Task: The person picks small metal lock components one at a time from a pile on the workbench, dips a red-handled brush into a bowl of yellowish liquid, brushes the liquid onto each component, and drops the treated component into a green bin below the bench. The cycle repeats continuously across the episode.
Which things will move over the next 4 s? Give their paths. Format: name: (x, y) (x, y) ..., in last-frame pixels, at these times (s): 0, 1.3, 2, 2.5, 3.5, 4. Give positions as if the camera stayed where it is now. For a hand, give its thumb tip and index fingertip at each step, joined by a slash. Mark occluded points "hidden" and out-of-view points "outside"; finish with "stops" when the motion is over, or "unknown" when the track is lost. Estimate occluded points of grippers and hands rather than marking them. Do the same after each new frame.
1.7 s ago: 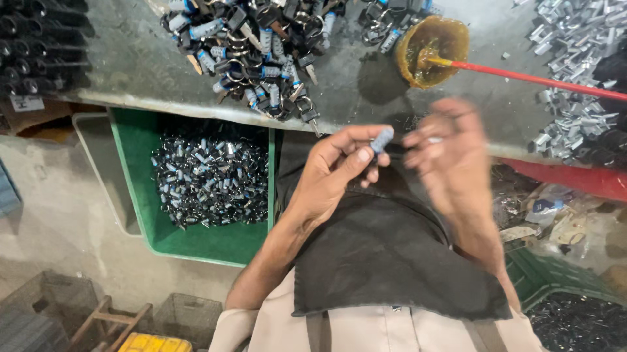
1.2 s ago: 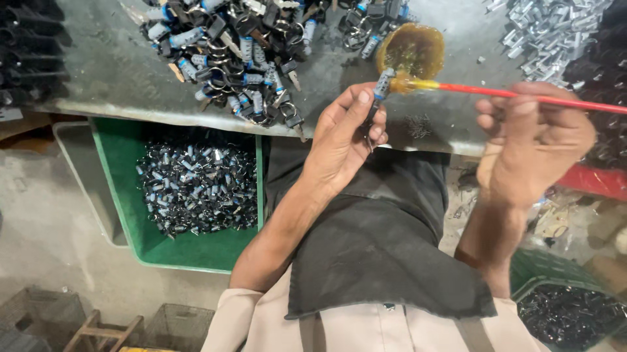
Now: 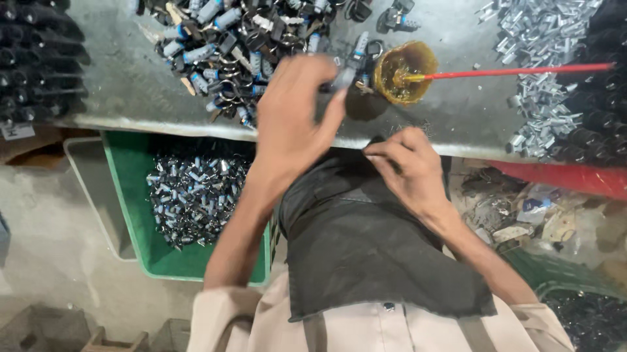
red-handled brush: (507, 71) (506, 80) (492, 91) stops
grey-blue lock cylinder with keys: (341, 81) (373, 119) hidden hidden hidden hidden
grey-blue lock cylinder with keys: (360, 47) (360, 47) (360, 47) (363, 60) (362, 153) (367, 161)
left hand: (341, 93)/(333, 71) (357, 125)/(367, 118) (272, 203)/(274, 192) (357, 70)/(341, 53) (356, 160)/(363, 146) (359, 162)/(373, 155)
right hand: (371, 158)/(370, 149) (482, 89)/(497, 77) (429, 134)/(428, 120) (383, 158)/(382, 139) (373, 160)/(381, 153) (378, 168)/(395, 145)

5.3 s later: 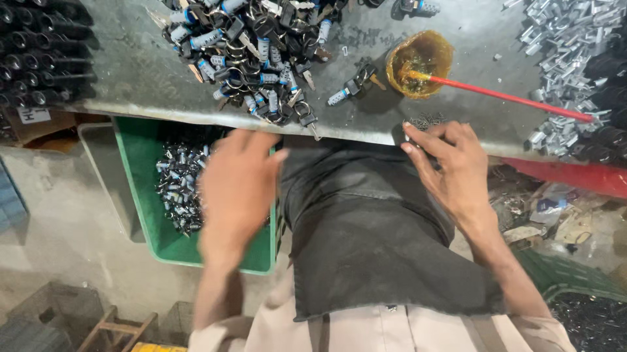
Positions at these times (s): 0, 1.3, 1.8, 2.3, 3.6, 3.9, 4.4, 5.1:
red-handled brush: (498, 96) (498, 96) (498, 96) (530, 100) (493, 94) stops
grey-blue lock cylinder with keys: (343, 95) (377, 150) (380, 153) (386, 88) hidden hidden hidden hidden
grey-blue lock cylinder with keys: (422, 6) (422, 6) (422, 6) (422, 6) hidden (333, 134) (375, 147) (375, 148)
left hand: (282, 154)/(272, 140) (372, 158)/(386, 141) (368, 160)/(384, 143) (368, 96)/(384, 93) outside (342, 141)/(344, 121) (367, 156)/(375, 144) (362, 155)/(374, 141)
right hand: (406, 147)/(407, 126) (391, 156)/(399, 150) (411, 150)/(431, 121) (537, 103)/(532, 101) (388, 153)/(393, 128) (401, 158)/(400, 147) (385, 158)/(395, 151) (448, 129)/(471, 100)

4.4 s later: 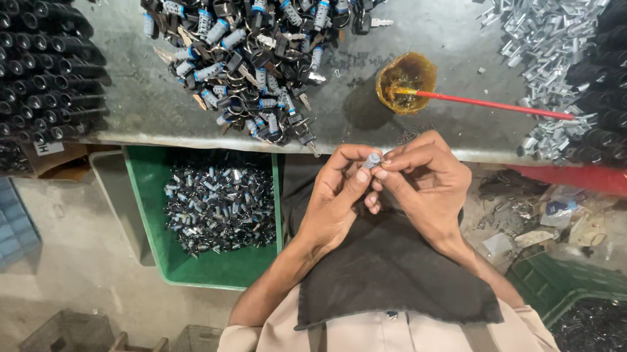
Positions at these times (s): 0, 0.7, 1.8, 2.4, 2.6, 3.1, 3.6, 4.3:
grey-blue lock cylinder with keys: hidden hidden hidden hidden (307, 63) (374, 161) (378, 163) (381, 143)
left hand: (364, 171)/(372, 159) (359, 170)/(370, 156) (233, 199)/(230, 191) (315, 35)/(318, 17) (309, 76)/(297, 63) (369, 168)/(380, 154) (370, 172)/(382, 159) (370, 151)/(376, 139)
right hand: (382, 172)/(391, 165) (440, 142)/(459, 112) (406, 170)/(406, 149) (386, 166)/(392, 143) (390, 164)/(392, 150) (391, 172)/(399, 167) (390, 173)/(398, 167) (493, 103)/(494, 99)

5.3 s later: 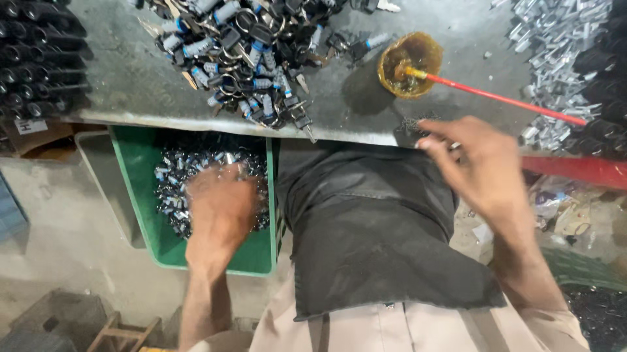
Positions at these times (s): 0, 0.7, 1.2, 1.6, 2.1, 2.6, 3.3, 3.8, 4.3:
grey-blue lock cylinder with keys: (373, 42) (323, 92) (350, 151) (365, 134) (365, 134) (335, 132) (368, 152) (373, 155) (380, 164)
left hand: (273, 190)/(270, 174) (331, 101)/(321, 93) (380, 157)/(380, 157) (378, 133)/(372, 133) (362, 139)/(375, 124) (337, 142)/(343, 127) (366, 161)/(372, 146) (369, 161)/(379, 149) (370, 164)/(387, 153)
right hand: (424, 143)/(424, 121) (397, 155)/(398, 147) (390, 160)/(399, 151) (387, 144)/(395, 136) (396, 140)/(400, 134) (381, 155)/(380, 129) (377, 159)/(385, 153) (384, 163)/(388, 156) (403, 161)/(429, 126)

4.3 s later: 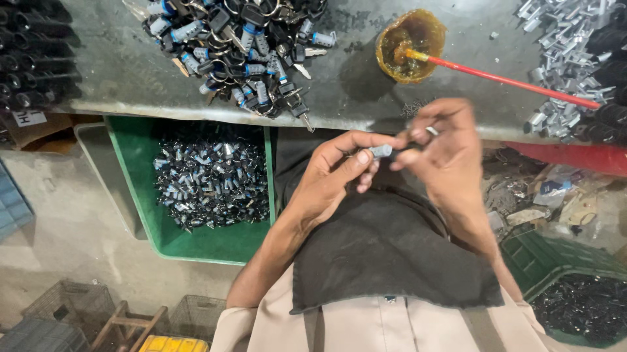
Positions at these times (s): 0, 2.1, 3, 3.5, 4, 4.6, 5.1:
grey-blue lock cylinder with keys: hidden hidden hidden hidden hidden (343, 128) (374, 149)
left hand: (369, 152)/(387, 140) (329, 22)/(340, 6) unknown
right hand: (403, 149)/(432, 112) (382, 141)/(384, 133) (389, 161)/(398, 157) (393, 163)/(402, 161) (403, 149)/(410, 153) (407, 151)/(422, 145) (390, 142)/(398, 136)

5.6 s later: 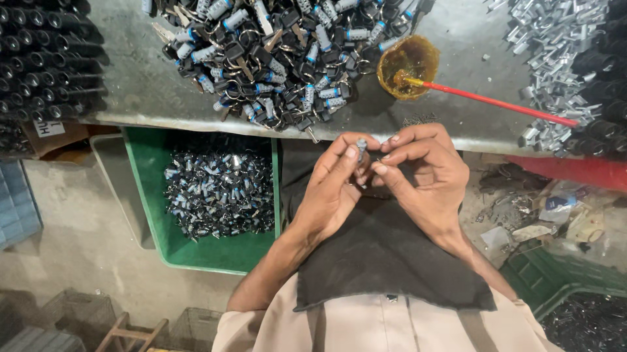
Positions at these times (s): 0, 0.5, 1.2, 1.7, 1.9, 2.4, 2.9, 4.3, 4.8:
red-handled brush: (488, 102) (488, 102) (492, 105) (510, 102) (491, 85) (494, 91) (494, 91) (494, 91) (509, 98)
grey-blue lock cylinder with keys: (361, 150) (372, 155) (377, 139) (383, 104) (381, 110) hidden hidden hidden hidden
grey-blue lock cylinder with keys: (333, 102) (333, 102) (333, 102) (333, 102) (333, 102) (333, 102) hidden (376, 155) (379, 95)
left hand: (353, 150)/(372, 146) (366, 163)/(376, 150) (360, 143)/(367, 135) (360, 109)/(375, 108) (358, 113)/(378, 108) (293, 161)/(285, 153) (342, 128)/(336, 112) (366, 161)/(380, 150) (362, 108)/(377, 103)
right hand: (379, 166)/(388, 158) (382, 165)/(392, 159) (459, 117)/(488, 95) (516, 97)/(513, 99) (488, 98)/(483, 91) (408, 153)/(407, 134) (412, 154)/(403, 145) (386, 164)/(405, 139) (518, 99)/(514, 100)

